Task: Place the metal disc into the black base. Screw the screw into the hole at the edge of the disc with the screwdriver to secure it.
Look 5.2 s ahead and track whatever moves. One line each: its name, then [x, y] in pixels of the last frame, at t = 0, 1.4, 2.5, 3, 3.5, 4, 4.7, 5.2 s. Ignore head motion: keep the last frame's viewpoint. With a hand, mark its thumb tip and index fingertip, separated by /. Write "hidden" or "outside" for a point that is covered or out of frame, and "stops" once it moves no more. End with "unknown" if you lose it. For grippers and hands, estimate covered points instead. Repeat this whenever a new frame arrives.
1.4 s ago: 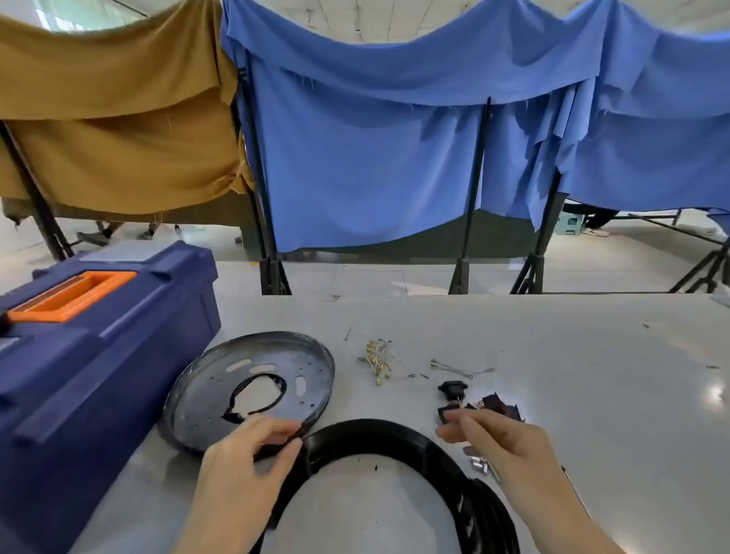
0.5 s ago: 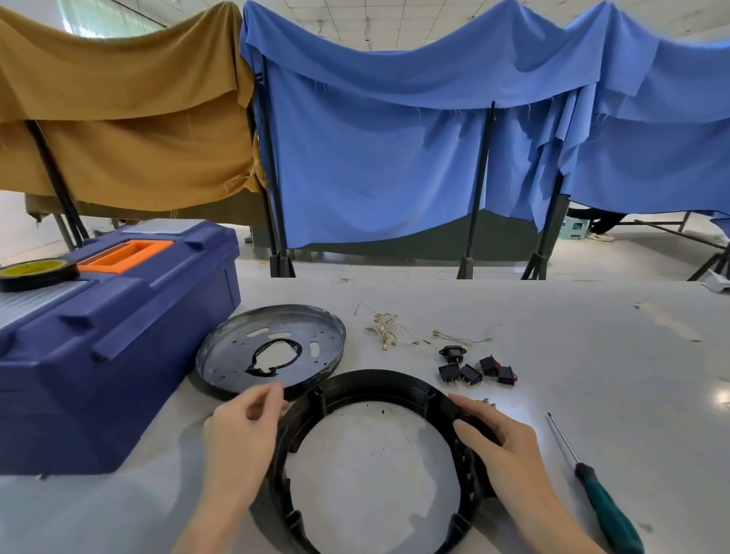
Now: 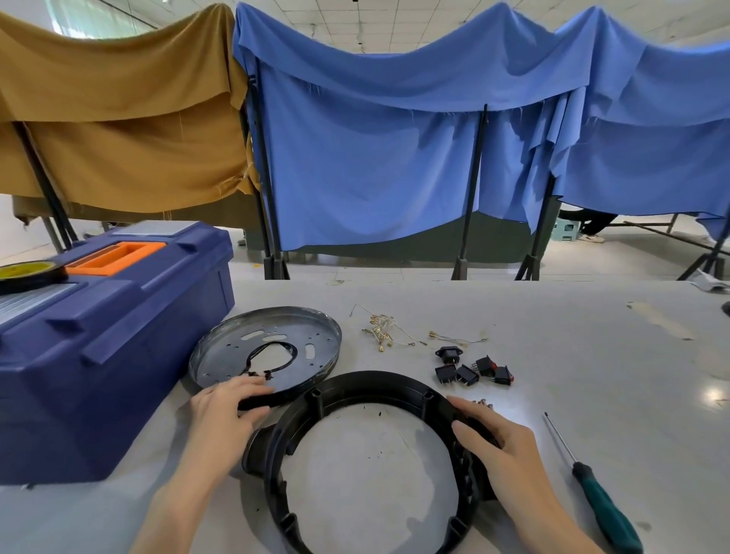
perforated metal disc: [266, 354] [357, 414] [363, 422] [367, 436] [351, 424] [348, 415] stops
black ring-shaped base: [372, 471] [359, 449] [360, 456] [360, 457] [352, 449] [349, 442] stops
teal-handled screwdriver: [587, 481] [587, 481] [587, 481] [587, 481] [587, 481] [587, 481] [592, 488] [556, 452]
left hand: [265, 415]/[273, 388] [415, 505]/[427, 507] [478, 528]/[458, 476] outside outside/[446, 540] [440, 480]/[441, 421] [435, 480]/[433, 419] [443, 463]/[439, 416]
right hand: [452, 427]/[443, 401] [461, 399]/[441, 391] [483, 413]/[459, 400] [476, 410]/[456, 403] [441, 399]/[440, 401] [451, 383]/[434, 395] [567, 453]/[583, 455] [519, 395]/[524, 414]

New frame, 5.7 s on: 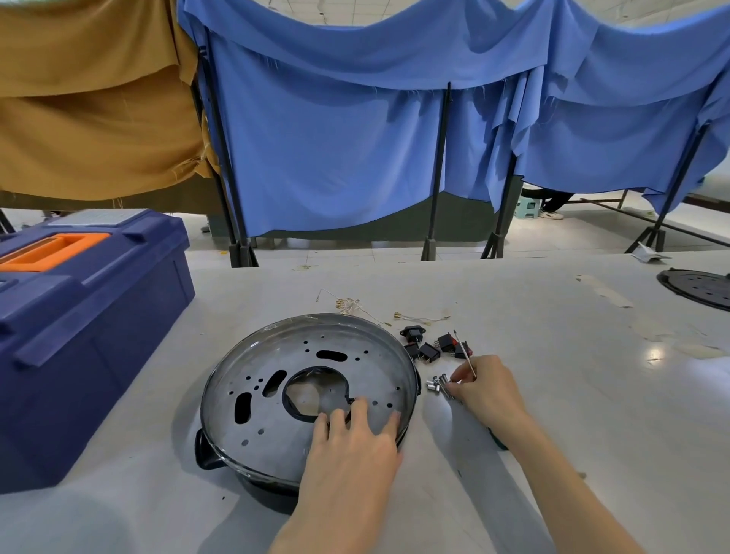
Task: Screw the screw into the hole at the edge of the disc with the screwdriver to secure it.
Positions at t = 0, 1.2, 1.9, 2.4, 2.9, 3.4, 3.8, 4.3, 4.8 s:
teal-handled screwdriver: [481, 396] [457, 394] [453, 409] [453, 409] [454, 409] [454, 410] [456, 409] [454, 418] [491, 407]
long silver screw: [447, 387] [412, 397] [387, 407] [384, 397] [391, 387] [393, 388] [395, 392] hidden hidden
left hand: [398, 506]/[396, 448] [408, 390]/[423, 378] [382, 385]/[381, 390] [382, 378]/[381, 386] [387, 364]/[383, 368] [396, 372]/[397, 374] [385, 384]/[393, 368] [439, 413]/[408, 409] [385, 458]/[395, 390]
right hand: [445, 386]/[452, 383] [402, 386]/[399, 359] [404, 376]/[407, 365] [405, 377]/[404, 371] [406, 381]/[407, 377] [406, 382]/[406, 376] [407, 376]/[407, 374] [423, 387]/[414, 403] [457, 379]/[451, 389]

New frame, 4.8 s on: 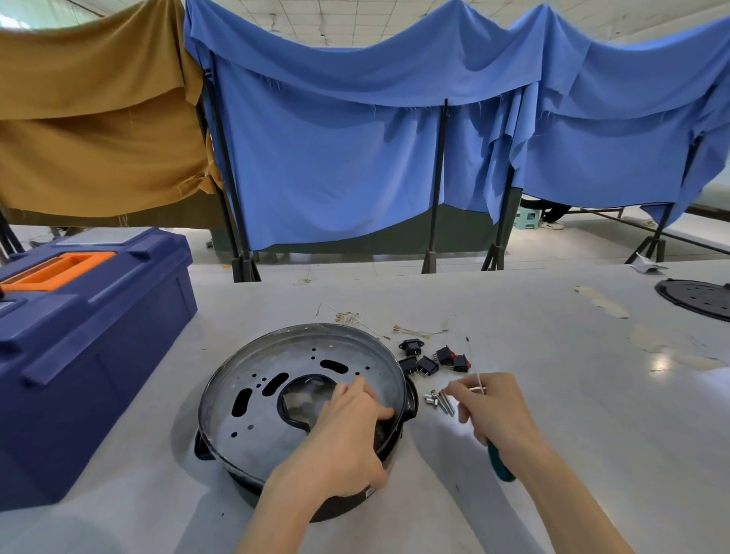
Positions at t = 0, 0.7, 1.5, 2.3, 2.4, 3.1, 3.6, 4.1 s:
perforated metal disc: [303, 403] [304, 403] [304, 402] [303, 404] [303, 404] [298, 387] [296, 351] [297, 335]
black ring-shaped base: [306, 427] [305, 427] [306, 428] [306, 427] [306, 427] [301, 411] [302, 398] [307, 366]
teal-handled screwdriver: [487, 420] [469, 403] [461, 404] [472, 397] [469, 401] [464, 414] [460, 425] [443, 418]
small silver nut: [431, 399] [431, 399] [427, 398] [430, 381] [426, 382] [418, 379] [415, 395] [409, 369]
left hand: [384, 472]/[393, 404] [385, 475]/[393, 409] [386, 475]/[392, 412] [392, 472]/[392, 404] [398, 478]/[390, 401] [382, 421]/[364, 417] [380, 399]/[365, 381] [391, 351]/[374, 339]
right hand: [455, 392]/[449, 402] [429, 402]/[434, 391] [423, 398]/[425, 393] [432, 379]/[434, 385] [430, 379]/[432, 386] [422, 379]/[419, 386] [417, 395]/[417, 398] [405, 376]/[395, 377]

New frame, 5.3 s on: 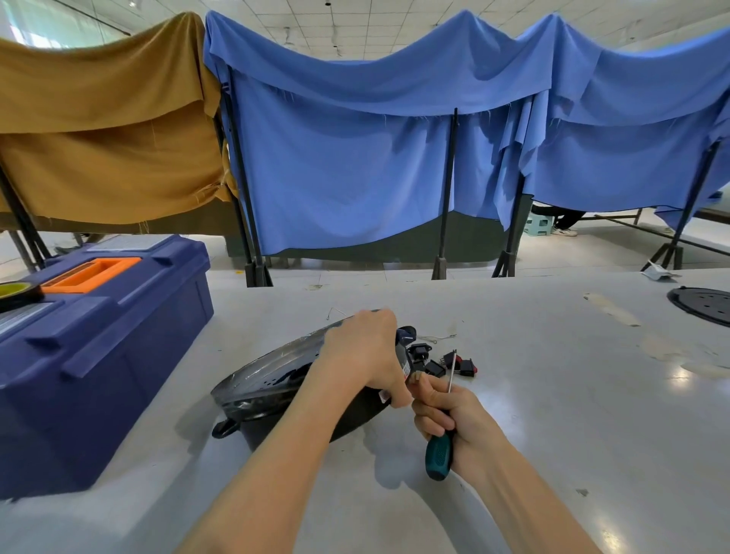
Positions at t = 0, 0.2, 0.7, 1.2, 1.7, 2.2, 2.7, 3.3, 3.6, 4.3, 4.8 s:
perforated metal disc: [302, 367] [301, 344] [303, 321] [302, 322] [303, 330] [300, 354] [307, 379] [311, 390] [315, 392] [315, 397] [312, 399]
black ring-shaped base: [316, 393] [312, 368] [315, 352] [314, 354] [317, 355] [312, 385] [312, 405] [315, 417] [317, 419] stops
teal-handled screwdriver: [444, 423] [441, 416] [434, 399] [425, 395] [417, 398] [442, 429] [446, 458] [445, 469] [452, 463] [469, 437] [470, 392]
small silver nut: [415, 377] [411, 369] [394, 347] [389, 338] hidden hidden hidden hidden hidden hidden hidden
left hand: [403, 398]/[388, 345] [391, 377]/[377, 325] [382, 351]/[367, 309] [388, 351]/[369, 306] [393, 362]/[375, 319] [394, 388]/[377, 336] [394, 442]/[380, 386] [387, 469]/[392, 396] [386, 469]/[396, 398] [405, 489]/[395, 406] [394, 377]/[390, 363]
right hand: [412, 382]/[404, 388] [408, 375]/[409, 383] [396, 362]/[390, 357] [389, 352]/[386, 344] [382, 357]/[381, 350] [401, 400]/[391, 384] [409, 437]/[401, 427] [410, 448]/[420, 443] [418, 434]/[431, 431] [428, 402]/[418, 400] [420, 353]/[417, 361]

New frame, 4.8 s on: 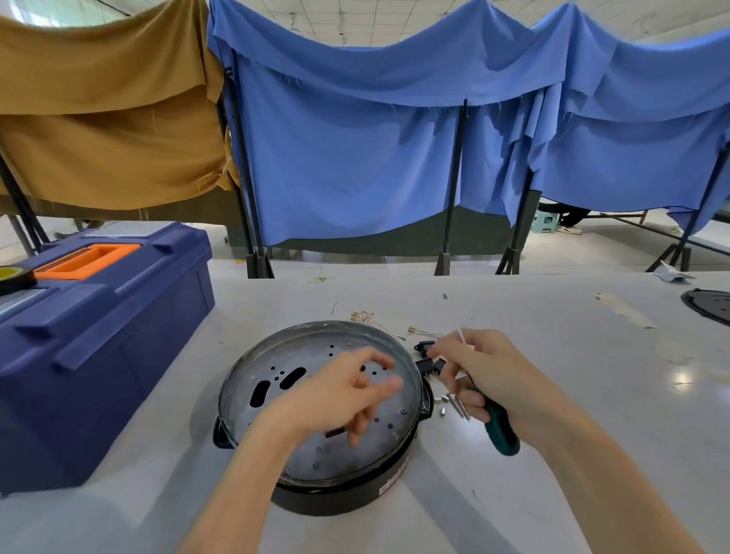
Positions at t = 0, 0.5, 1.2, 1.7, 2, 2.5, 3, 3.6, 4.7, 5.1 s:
teal-handled screwdriver: [486, 397] [428, 354] [445, 342] [438, 344] [435, 346] [404, 346] [403, 346] [418, 347] [398, 345] [409, 349]
left hand: [406, 380]/[400, 364] [372, 321]/[381, 331] [405, 422]/[402, 399] [406, 421]/[402, 400] [405, 421]/[403, 402] [431, 380]/[406, 342] [426, 354]/[410, 332] [422, 361]/[420, 351] [414, 364]/[414, 346] [431, 368]/[423, 350]
right hand: [433, 354]/[430, 363] [436, 368]/[433, 345] [436, 309]/[444, 318] [423, 317]/[436, 325] [420, 324]/[433, 309] [381, 309]/[392, 314] [385, 318]/[390, 306] [385, 312]/[387, 293] [394, 316]/[395, 296] [372, 322]/[405, 320]

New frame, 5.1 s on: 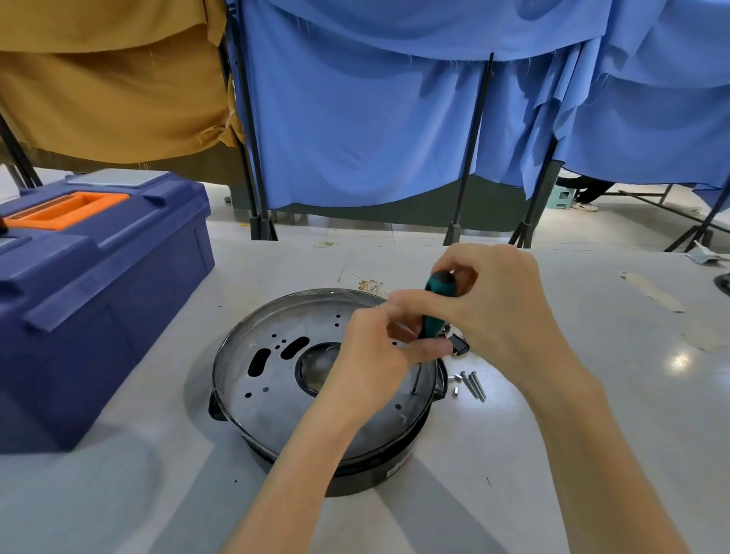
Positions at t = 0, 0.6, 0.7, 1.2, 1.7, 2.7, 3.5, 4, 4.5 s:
left hand: [453, 344]/[446, 324] [431, 344]/[438, 319] [439, 342]/[451, 322] [444, 336]/[436, 318] [450, 344]/[433, 327] [423, 340]/[448, 339] [417, 335]/[437, 329] [448, 345]/[430, 316] [438, 337]/[438, 316]
right hand: [391, 290]/[429, 289] [406, 291]/[424, 273] [408, 290]/[420, 280] [401, 276]/[431, 284] [412, 266]/[455, 281] [409, 286]/[418, 265] [406, 290]/[408, 259] [390, 285]/[413, 276] [389, 279]/[435, 286]

